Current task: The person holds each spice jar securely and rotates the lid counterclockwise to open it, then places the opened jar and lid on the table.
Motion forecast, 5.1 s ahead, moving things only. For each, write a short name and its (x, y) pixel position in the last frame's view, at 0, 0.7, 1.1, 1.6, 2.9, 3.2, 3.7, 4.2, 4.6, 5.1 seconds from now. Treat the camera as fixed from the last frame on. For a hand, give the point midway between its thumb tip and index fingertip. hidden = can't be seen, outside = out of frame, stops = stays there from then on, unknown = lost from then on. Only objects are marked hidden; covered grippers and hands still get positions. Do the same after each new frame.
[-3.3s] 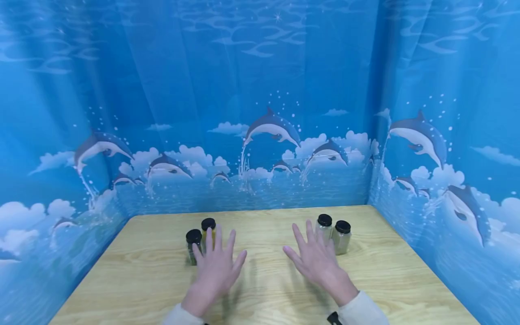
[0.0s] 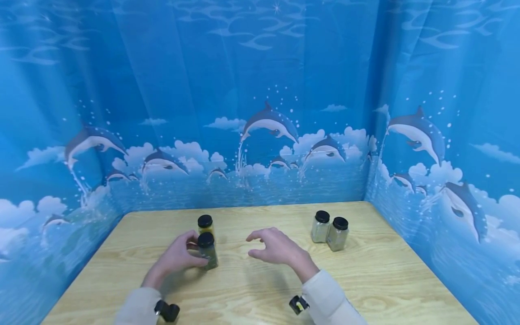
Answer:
green spice jar with black lid: (207, 251) (232, 259) (239, 260) (244, 261) stops
left hand: (204, 254) (228, 261) (234, 262) (240, 265) (244, 264) stops

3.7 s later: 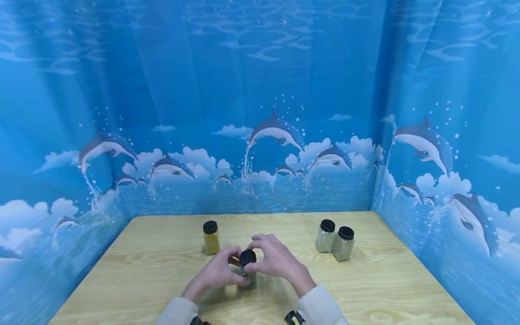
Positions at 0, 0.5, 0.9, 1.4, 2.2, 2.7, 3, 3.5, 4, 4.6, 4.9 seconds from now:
right hand: (244, 261) (244, 260) (246, 259) (246, 258) (246, 257) (246, 255) (246, 258) (246, 256) (256, 258) (249, 257) (249, 260)

